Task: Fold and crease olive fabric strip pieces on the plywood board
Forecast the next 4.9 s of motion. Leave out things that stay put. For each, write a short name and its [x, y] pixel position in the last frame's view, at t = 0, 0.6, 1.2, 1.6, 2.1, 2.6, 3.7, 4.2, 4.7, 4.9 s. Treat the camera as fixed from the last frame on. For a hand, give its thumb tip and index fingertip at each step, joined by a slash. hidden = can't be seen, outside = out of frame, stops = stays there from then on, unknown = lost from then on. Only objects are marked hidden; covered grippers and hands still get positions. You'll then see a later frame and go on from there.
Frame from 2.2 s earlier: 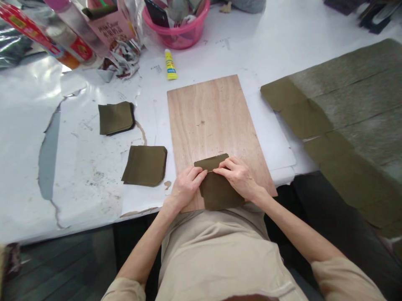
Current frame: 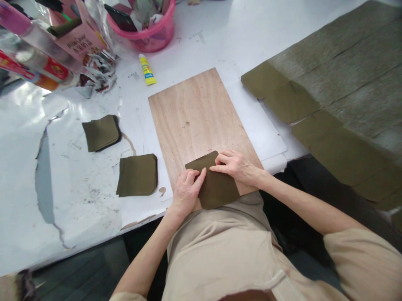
left hand: [200, 180]/[207, 169] [202, 181]/[211, 168] [206, 180]/[216, 167] [207, 178]/[219, 165] [207, 181]/[221, 165] [209, 180]/[223, 164] [191, 182]/[194, 179] [210, 171]/[217, 170] [196, 183]/[196, 171] [209, 183]/[210, 181]
right hand: [217, 168]/[211, 170] [224, 166]/[218, 166] [228, 165]/[222, 166] [228, 165]/[225, 167] [231, 164]/[227, 165] [235, 164]/[227, 163] [221, 170]/[220, 166] [219, 172]/[220, 172] [225, 173]/[222, 175] [214, 176]/[217, 178]

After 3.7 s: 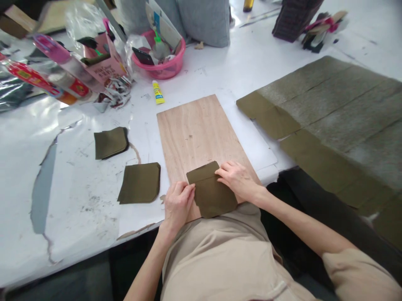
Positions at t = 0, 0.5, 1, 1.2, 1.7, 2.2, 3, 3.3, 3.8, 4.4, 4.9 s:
olive fabric piece: [215, 196] [221, 192] [214, 191] [213, 193] [143, 183] [144, 179] [140, 182] stops
olive fabric piece: [204, 173] [204, 173] [204, 173] [204, 173] [204, 173] [204, 173] [204, 173] [209, 188] stops
left hand: [192, 189]/[194, 186] [210, 178]/[216, 178] [198, 188]/[199, 177] [210, 187]/[210, 186] [126, 179]/[129, 176] [125, 178]/[124, 172] [174, 181]/[176, 182] [193, 181]/[193, 183] [191, 178]/[192, 175] [189, 182]/[192, 178] [189, 182]/[192, 178]
right hand: [220, 178]/[219, 175] [219, 180]/[219, 179] [224, 179]/[221, 181] [214, 180]/[218, 183] [211, 177]/[212, 174] [211, 176]/[212, 176] [215, 184]/[214, 186] [206, 177]/[205, 176] [200, 174]/[201, 174] [202, 174]/[198, 176] [204, 174]/[197, 175]

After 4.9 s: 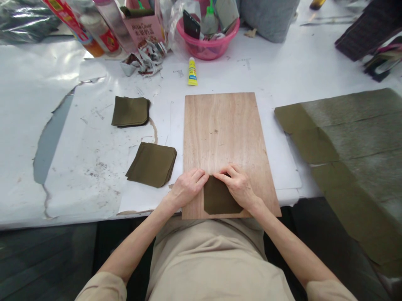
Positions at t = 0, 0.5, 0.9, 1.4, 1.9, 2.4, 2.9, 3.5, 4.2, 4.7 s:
olive fabric piece: [222, 195] [222, 194] [222, 194] [227, 197] [230, 196] [234, 196] [236, 196] stops
left hand: [204, 181]/[207, 176] [204, 181]/[207, 176] [202, 182]/[207, 177] [207, 183]/[214, 176] [208, 184]/[216, 175] [210, 184]/[220, 176] [213, 184]/[225, 176] [214, 182]/[229, 175] [217, 182]/[231, 175] [221, 183]/[236, 174]
right hand: [222, 177]/[213, 176] [220, 179]/[213, 175] [219, 179]/[213, 176] [220, 177]/[215, 177] [229, 178]/[222, 177] [234, 177]/[227, 176] [237, 178]/[229, 176] [241, 178]/[234, 178] [244, 177]/[238, 176] [248, 178]/[240, 175]

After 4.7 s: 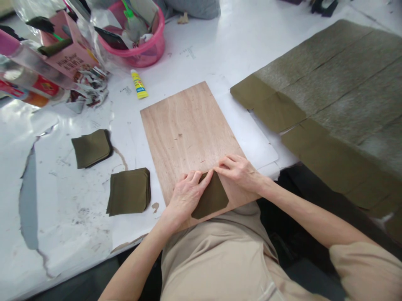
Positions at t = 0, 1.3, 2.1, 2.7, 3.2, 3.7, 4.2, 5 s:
olive fabric piece: [208, 196] [206, 195] [147, 198] [139, 188] hidden hidden hidden hidden
stack of olive fabric pieces: [129, 192] [129, 192] [129, 192] [137, 191] [88, 197] [99, 194] [100, 190] [99, 194]
left hand: [200, 184]/[211, 170] [186, 187]/[185, 184] [133, 189]/[140, 188] [121, 191]/[110, 186] [101, 200]/[83, 191] [113, 200]/[106, 187] [107, 194]/[110, 182] [115, 195]/[116, 187]
right hand: [221, 170]/[215, 170] [208, 172]/[211, 174] [141, 179]/[142, 174] [135, 180]/[137, 169] [100, 192]/[99, 189] [104, 199]/[104, 182] [97, 191]/[104, 181] [100, 193]/[86, 190]

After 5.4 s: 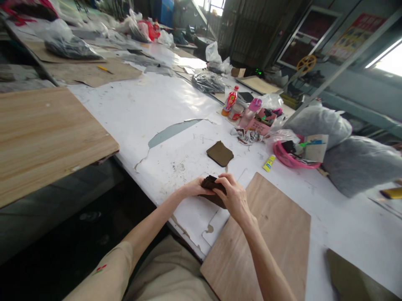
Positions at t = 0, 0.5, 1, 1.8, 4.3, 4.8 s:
left hand: [213, 194]/[213, 192] [213, 195]/[213, 193] [214, 194]/[212, 194] [219, 185]/[218, 182] [299, 269]/[297, 264] [303, 271]/[294, 254]
right hand: [216, 187]/[215, 182] [214, 185]/[212, 186] [214, 185]/[210, 172] [222, 188]/[221, 186] outside outside

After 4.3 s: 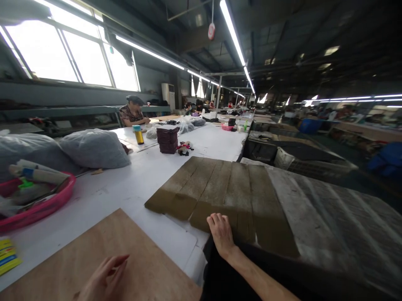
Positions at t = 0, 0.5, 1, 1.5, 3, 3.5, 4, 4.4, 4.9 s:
large sheet of overlapping olive fabric strips: [223, 194] [227, 198] [230, 200] [231, 198] [236, 189] [220, 184] [208, 179] stops
left hand: [130, 263]/[131, 259] [134, 256]/[131, 250] [154, 230]/[154, 231] [161, 211]/[158, 218] [199, 242]/[196, 257] unknown
right hand: [213, 221]/[207, 220] [231, 230]/[223, 230] [239, 252]/[231, 243] [329, 260]/[324, 266] unknown

